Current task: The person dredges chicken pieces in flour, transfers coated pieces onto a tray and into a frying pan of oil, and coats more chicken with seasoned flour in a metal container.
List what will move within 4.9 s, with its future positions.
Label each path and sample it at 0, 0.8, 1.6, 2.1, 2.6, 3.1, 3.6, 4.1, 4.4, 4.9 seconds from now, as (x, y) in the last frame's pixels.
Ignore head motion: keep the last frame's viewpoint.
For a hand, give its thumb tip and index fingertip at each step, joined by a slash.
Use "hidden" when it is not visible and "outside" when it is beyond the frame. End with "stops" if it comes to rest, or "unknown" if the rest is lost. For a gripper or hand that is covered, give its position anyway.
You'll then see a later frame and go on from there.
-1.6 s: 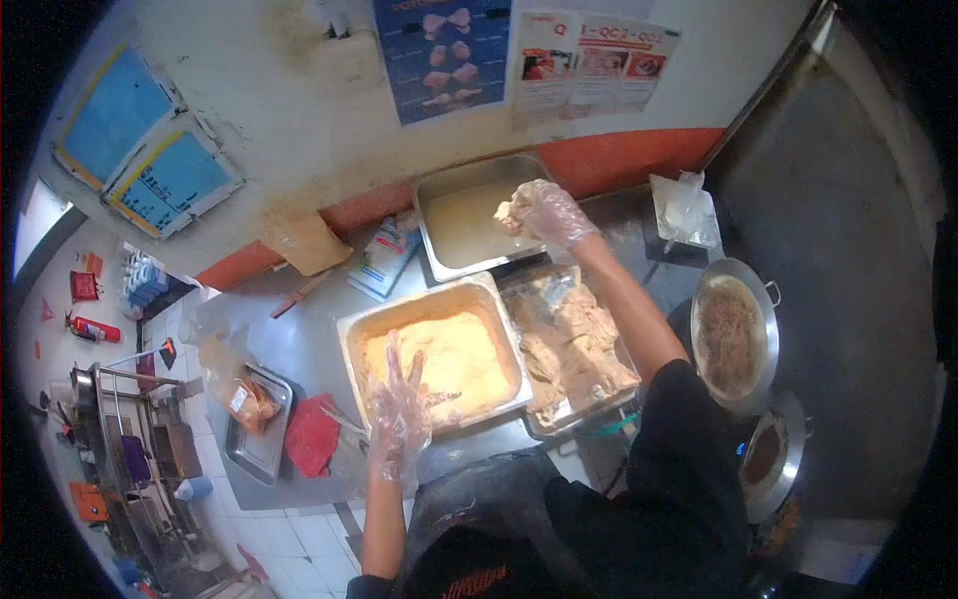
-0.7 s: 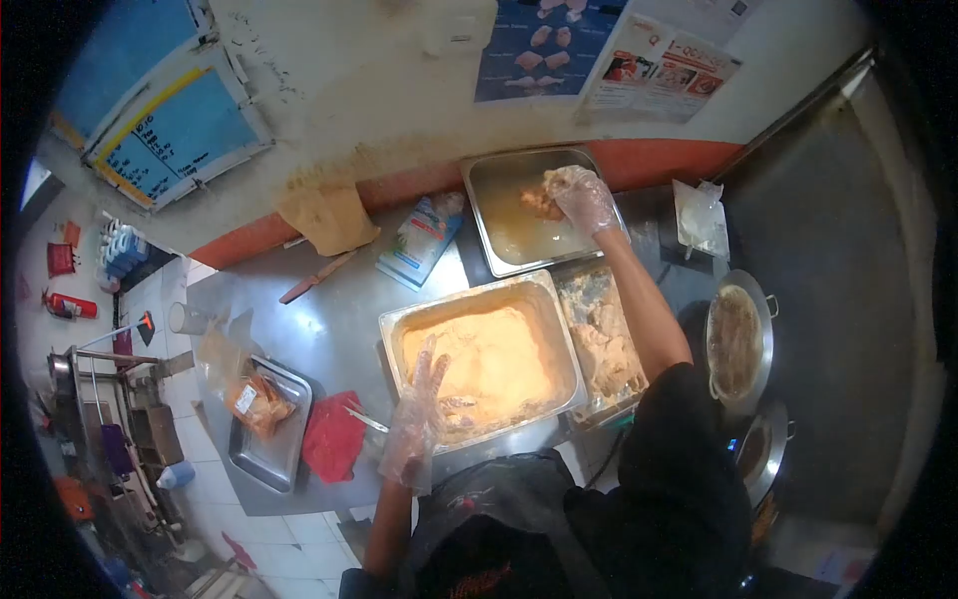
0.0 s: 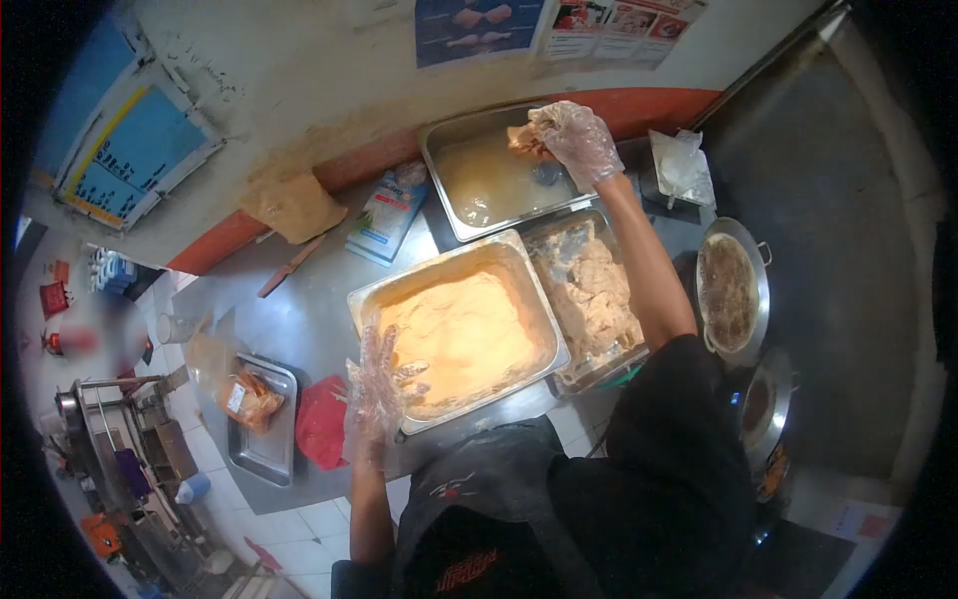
chicken piece: (525, 139) (460, 357) stops
chicken piece: hidden hidden hidden (569, 245) (591, 243) (503, 172) (481, 189) (504, 150) (508, 150) (527, 172)
left hand: (346, 369)/(372, 328) (594, 312)/(561, 269) (600, 245)/(591, 242) (602, 219)/(590, 242) (552, 255)/(553, 257) (415, 362)/(427, 345) (329, 401)/(348, 383) (333, 408)/(349, 393) (339, 396)/(357, 373) (348, 394)/(362, 380)
right hand: (540, 123)/(543, 121) (626, 279)/(633, 273) (620, 248)/(616, 245) (587, 257)/(591, 246) (620, 238)/(621, 236) (523, 170)/(525, 164) (479, 174)/(484, 167) (504, 125)/(515, 128) (510, 137)/(517, 130) (519, 172)/(525, 166)

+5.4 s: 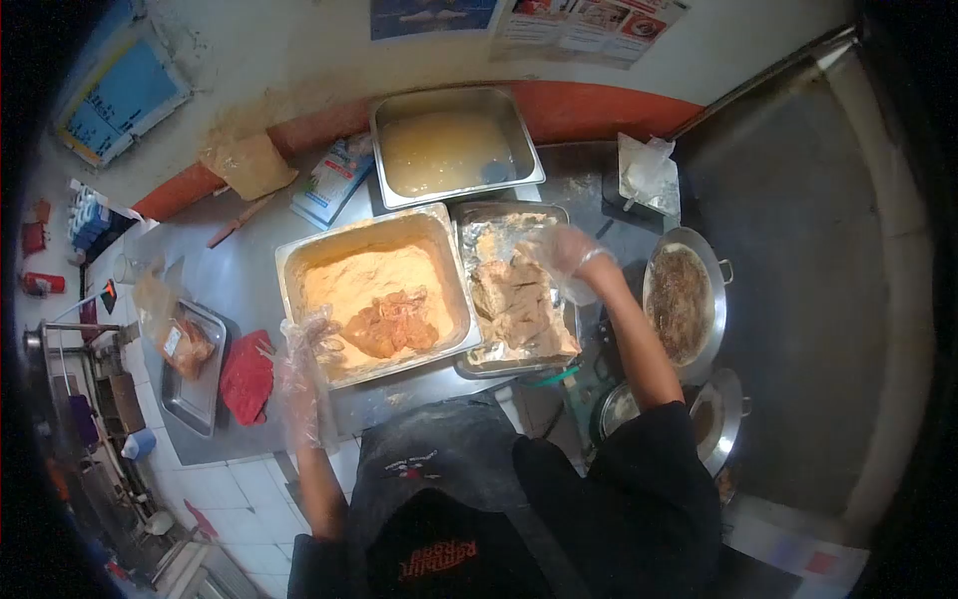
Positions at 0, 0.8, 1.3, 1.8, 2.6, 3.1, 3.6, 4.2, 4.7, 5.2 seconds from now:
chicken piece: hidden (499, 257) (476, 100) (440, 138) (451, 158) (400, 266) hidden hidden hidden hidden
left hand: (294, 329)/(325, 319) (400, 289)/(412, 285) (321, 296)/(336, 290) (232, 345)/(253, 332) (282, 352)/(291, 338) (341, 285)/(318, 279) (337, 261)/(351, 267) (352, 288)/(348, 307) (342, 284)/(352, 281) (347, 289)/(343, 300)
right hand: (526, 257)/(526, 246) (505, 259)/(502, 249) (470, 106)/(469, 91) (436, 126)/(443, 126) (467, 137)/(472, 126) (397, 259)/(413, 242) (369, 280)/(368, 268) (373, 301)/(372, 296) (414, 283)/(415, 281) (397, 282)/(405, 276)

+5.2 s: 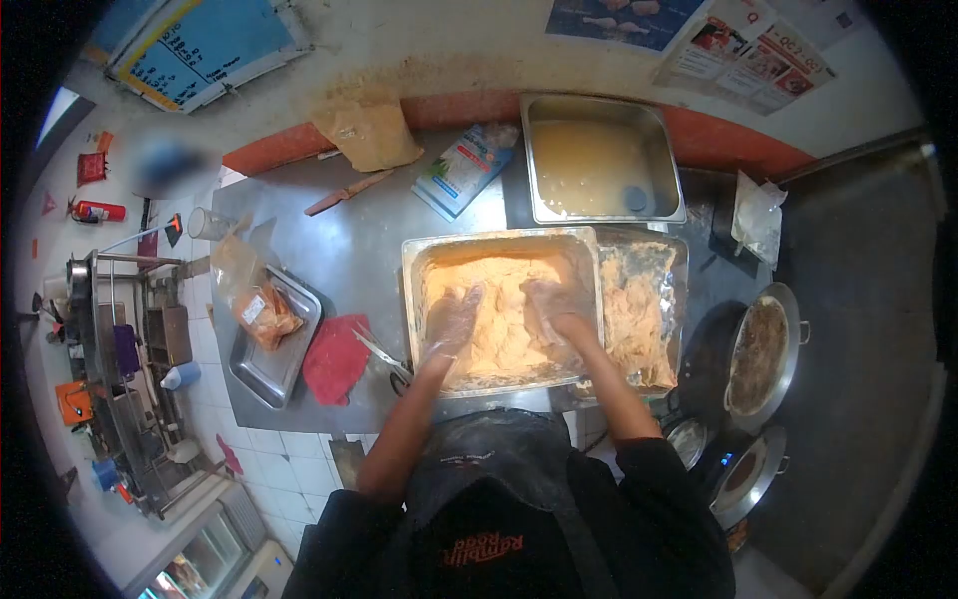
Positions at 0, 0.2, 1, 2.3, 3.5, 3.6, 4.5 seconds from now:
left hand: (475, 296)/(463, 302) (481, 293)/(477, 281) (473, 267)/(468, 270) (480, 306)/(470, 320) (488, 298)/(470, 320) (499, 300)/(478, 319) (495, 322)/(466, 333)
right hand: (524, 293)/(527, 285) (527, 286)/(530, 277) (513, 265)/(520, 268) (521, 314)/(517, 305) (524, 329)/(532, 321) (514, 322)/(518, 317) (503, 329)/(520, 329)

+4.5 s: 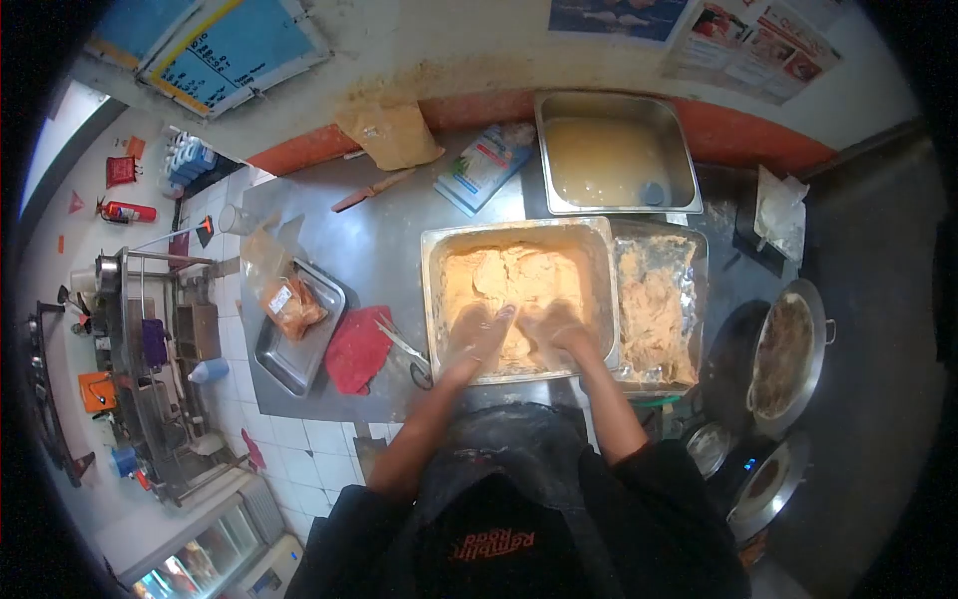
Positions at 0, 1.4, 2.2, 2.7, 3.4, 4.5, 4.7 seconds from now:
chicken piece: hidden hidden hidden (545, 284) (580, 276) (770, 386) (766, 389)
left hand: (510, 311)/(484, 323) (514, 317)/(487, 303) (537, 320)/(529, 307) (509, 300)/(498, 298) (485, 331)/(489, 309) (489, 333)/(488, 328) (494, 323)/(490, 321)
right hand: (520, 321)/(539, 322) (546, 306)/(555, 295) (532, 345)/(552, 308) (540, 303)/(557, 294) (605, 308)/(601, 313) (834, 359)/(828, 367) (826, 316)/(805, 329)

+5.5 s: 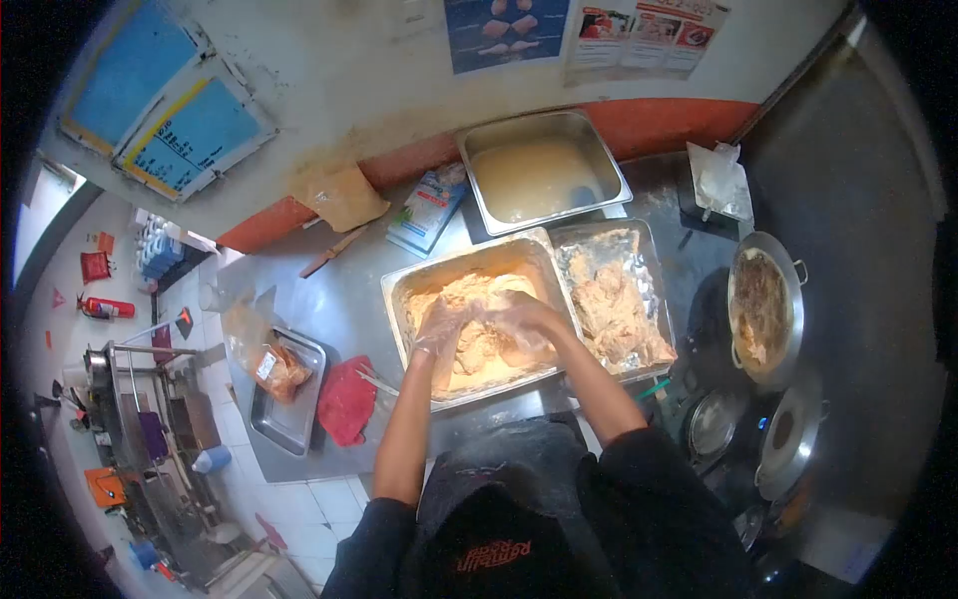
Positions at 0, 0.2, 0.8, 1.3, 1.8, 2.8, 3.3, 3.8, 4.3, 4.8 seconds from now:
chicken piece: hidden hidden hidden hidden hidden hidden hidden (478, 344) (478, 332) (482, 306)
chicken piece: hidden hidden (512, 294) (474, 321) (480, 310) (791, 338) hidden hidden hidden (767, 354)
left hand: (474, 298)/(464, 295) (481, 338)/(461, 315) (461, 325)/(443, 302) (482, 319)/(482, 323) (454, 320)/(453, 316) (489, 363)/(474, 344) (474, 354)/(454, 330) (474, 322)/(478, 327) (468, 327)/(473, 329) (481, 334)/(474, 307)
right hand: (481, 315)/(502, 295) (497, 331)/(513, 300) (507, 297)/(516, 289) (471, 345)/(471, 316) (493, 316)/(493, 306) (797, 328)/(797, 330) (763, 250)/(748, 249) (482, 352)/(492, 299) (487, 341)/(489, 330) (490, 320)/(502, 316)

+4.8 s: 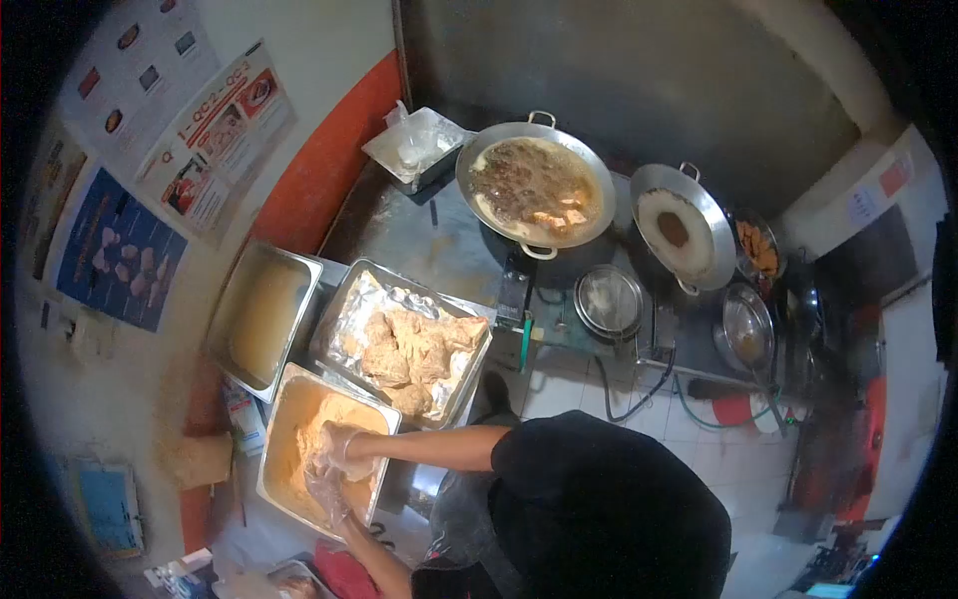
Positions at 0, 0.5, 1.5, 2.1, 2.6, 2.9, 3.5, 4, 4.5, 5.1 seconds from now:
chicken piece: (319, 446) (309, 439) (522, 180) stops
long-handled mesh skimmer: (609, 299) (609, 299) (609, 299) (609, 299) (609, 299) (609, 299) (695, 238) (700, 224) (668, 225) (668, 231)
left hand: (333, 466)/(314, 453) (311, 486)/(297, 477) (321, 485)/(312, 480) (413, 456)/(408, 455) (580, 428)/(566, 436) (570, 406)/(564, 422) (544, 414)/(540, 429) (568, 419)/(563, 431) (553, 423)/(551, 434) (558, 419)/(548, 425)
right hand: (322, 456)/(332, 441) (314, 441)/(314, 437) (433, 185)/(434, 184) (359, 397)/(348, 364) (608, 337)/(601, 336) (642, 371)/(629, 379) (749, 336)/(745, 332) (729, 278)/(732, 279) (713, 285)/(710, 287) (729, 301)/(722, 289)

